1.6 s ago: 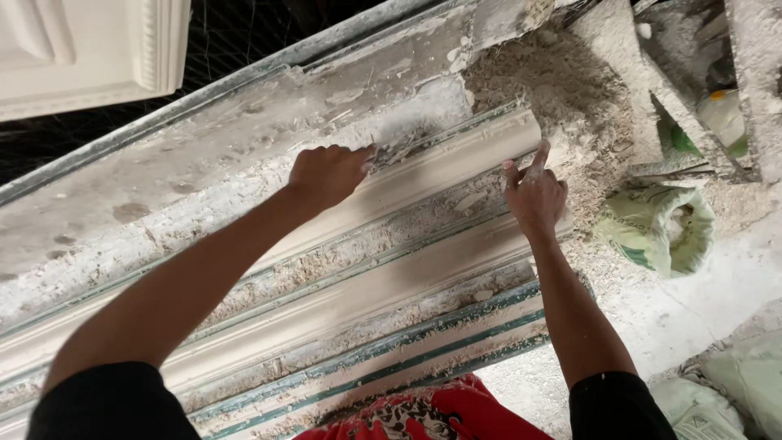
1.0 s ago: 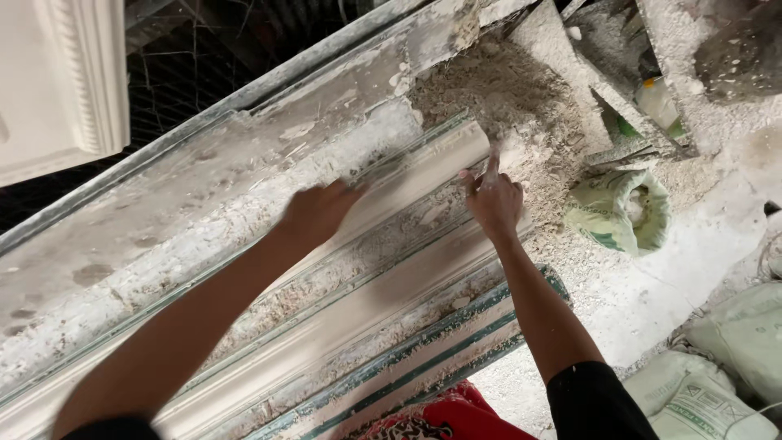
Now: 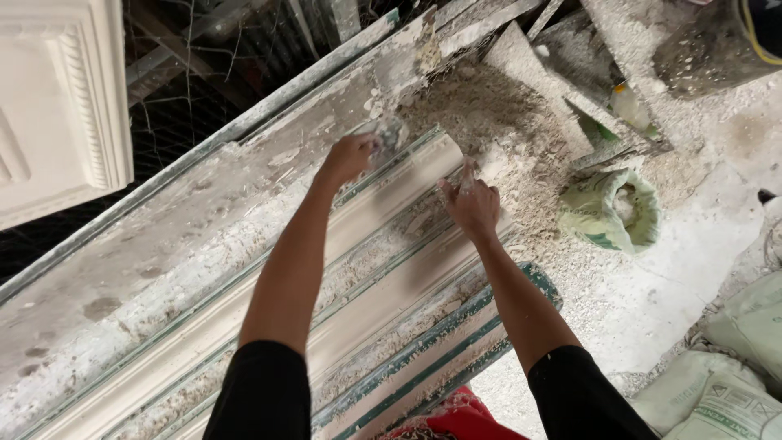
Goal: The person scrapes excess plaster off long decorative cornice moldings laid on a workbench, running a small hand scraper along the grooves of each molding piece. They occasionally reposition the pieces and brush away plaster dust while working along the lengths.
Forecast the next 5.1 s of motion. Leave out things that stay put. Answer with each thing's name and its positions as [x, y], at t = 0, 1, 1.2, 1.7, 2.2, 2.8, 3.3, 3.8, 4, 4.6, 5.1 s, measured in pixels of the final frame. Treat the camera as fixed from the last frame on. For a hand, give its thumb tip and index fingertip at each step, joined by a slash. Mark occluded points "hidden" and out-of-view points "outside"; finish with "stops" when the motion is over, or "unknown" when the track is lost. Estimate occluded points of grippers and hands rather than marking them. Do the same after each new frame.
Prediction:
small metal hand scraper with purple handle: [380, 142] [358, 148] [328, 176] [356, 344] [384, 413] outside outside outside outside outside outside
left hand: [374, 141]/[383, 134] [348, 160]/[348, 158] [315, 200]/[318, 178] [355, 363]/[345, 332] outside/[372, 407] outside outside outside outside outside outside
right hand: [441, 180]/[470, 156] [446, 250]/[455, 230] [435, 284]/[440, 269] [415, 373]/[410, 364] outside outside outside outside outside outside outside

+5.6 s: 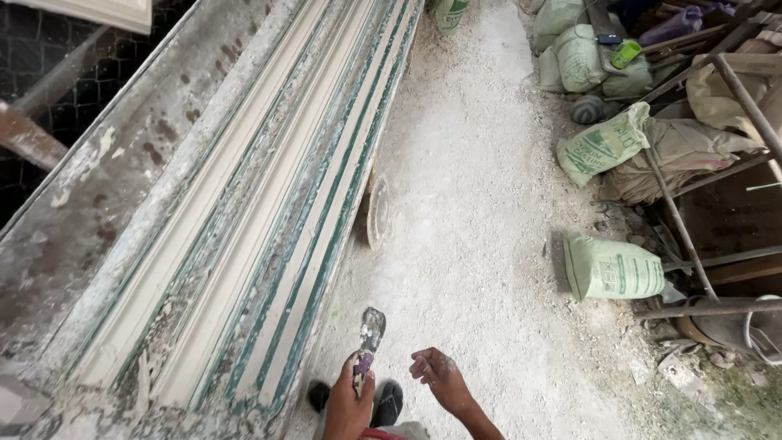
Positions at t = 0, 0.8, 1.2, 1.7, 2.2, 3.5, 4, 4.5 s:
small metal hand scraper with purple handle: [367, 346] [225, 379] [210, 379] [181, 409] [171, 433] [188, 419] stops
left hand: [371, 374]/[358, 355] [230, 408]/[217, 387] [209, 408]/[202, 389] outside/[171, 418] outside outside outside outside/[190, 420]
right hand: [419, 358]/[414, 360] [306, 367]/[309, 375] [296, 331]/[294, 323] [278, 304]/[282, 283] [272, 324]/[262, 310] [268, 329]/[269, 306] stops

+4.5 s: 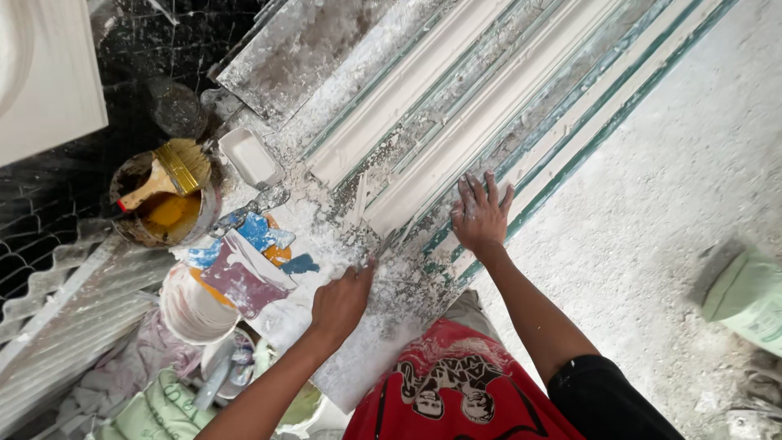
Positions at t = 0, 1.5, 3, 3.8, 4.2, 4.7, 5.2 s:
small metal hand scraper with purple handle: [376, 254] [516, 98] [525, 77] [525, 84] [530, 77] [530, 85] [543, 72]
left hand: [366, 278]/[378, 252] [508, 107]/[497, 114] [517, 89]/[515, 86] [524, 91]/[513, 86] [522, 82]/[515, 87] [534, 90]/[521, 90] [538, 86]/[529, 77]
right hand: [459, 204]/[463, 178] [528, 157]/[527, 153] [552, 98]/[555, 75] [623, 20]/outside [624, 20]/outside stops

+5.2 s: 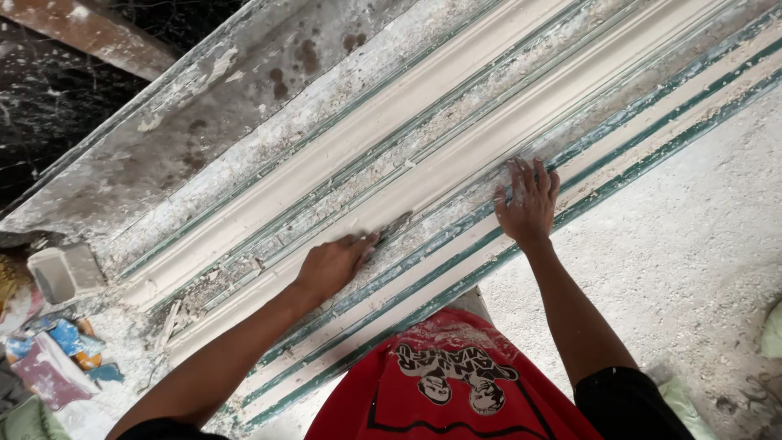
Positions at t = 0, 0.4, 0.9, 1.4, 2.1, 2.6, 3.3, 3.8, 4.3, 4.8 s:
small metal hand scraper with purple handle: [384, 233] [398, 221] [397, 231] [394, 228] [414, 215] [448, 186] [448, 193] [443, 191] [509, 148] [629, 73]
left hand: [369, 252]/[373, 234] [383, 234]/[388, 220] [374, 254]/[387, 235] [379, 253]/[389, 233] [393, 238]/[409, 216] [432, 204]/[436, 198] [446, 212]/[446, 196] [430, 209]/[441, 189] [485, 161]/[502, 143] [605, 92]/[596, 93]
right hand: [500, 186]/[511, 162] [503, 187]/[514, 161] [504, 188]/[515, 164] [504, 189]/[515, 164] [502, 185]/[515, 161] [503, 183]/[515, 159] [498, 191]/[511, 167] [493, 191]/[507, 167] [533, 185]/[533, 171] [626, 95]/[631, 73]

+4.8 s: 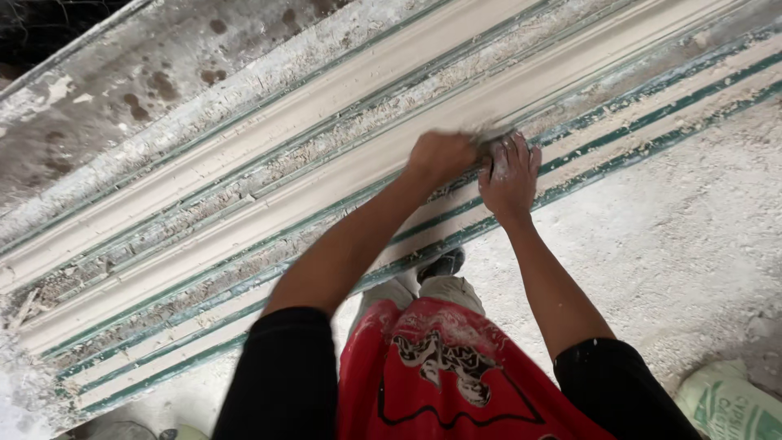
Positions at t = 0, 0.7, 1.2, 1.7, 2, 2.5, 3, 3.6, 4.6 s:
small metal hand scraper with purple handle: [484, 141] [402, 171] [485, 133] [525, 123] [489, 142] [585, 91] [630, 58] [656, 44] [657, 47]
left hand: [459, 156]/[455, 154] [381, 186]/[399, 171] [459, 143]/[470, 130] [484, 149]/[502, 136] [459, 163]/[473, 147] [558, 112]/[561, 107] [597, 78]/[597, 79] [634, 61]/[648, 47] [636, 48]/[651, 38]
right hand: [485, 160]/[493, 139] [482, 157]/[497, 137] [576, 115]/[571, 113] [637, 79]/[653, 55] [645, 77]/[664, 52] [649, 76]/[664, 51] [647, 78]/[666, 52] [634, 91]/[656, 69] outside

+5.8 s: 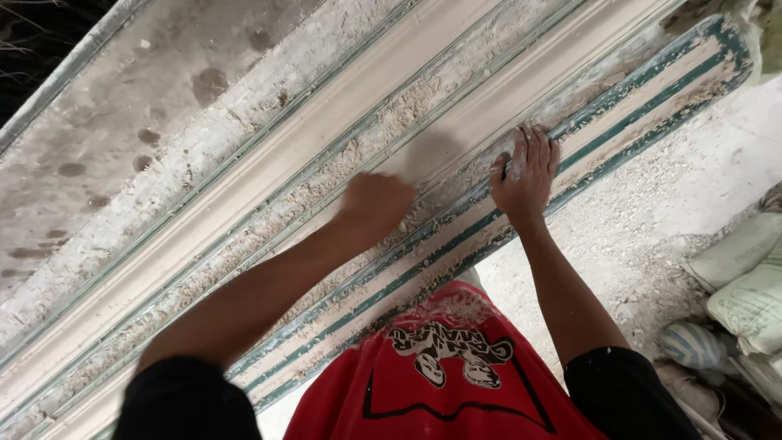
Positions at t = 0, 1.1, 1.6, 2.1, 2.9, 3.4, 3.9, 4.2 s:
small metal hand scraper with purple handle: [415, 193] hidden [409, 193] [407, 195] [431, 181] [418, 205] [441, 191] [451, 181]
left hand: [388, 211]/[388, 213] [433, 152]/[429, 156] [397, 211]/[401, 192] [384, 221]/[394, 198] [412, 194]/[420, 180] [380, 236]/[401, 205] [406, 219]/[420, 199] [418, 210]/[433, 189]

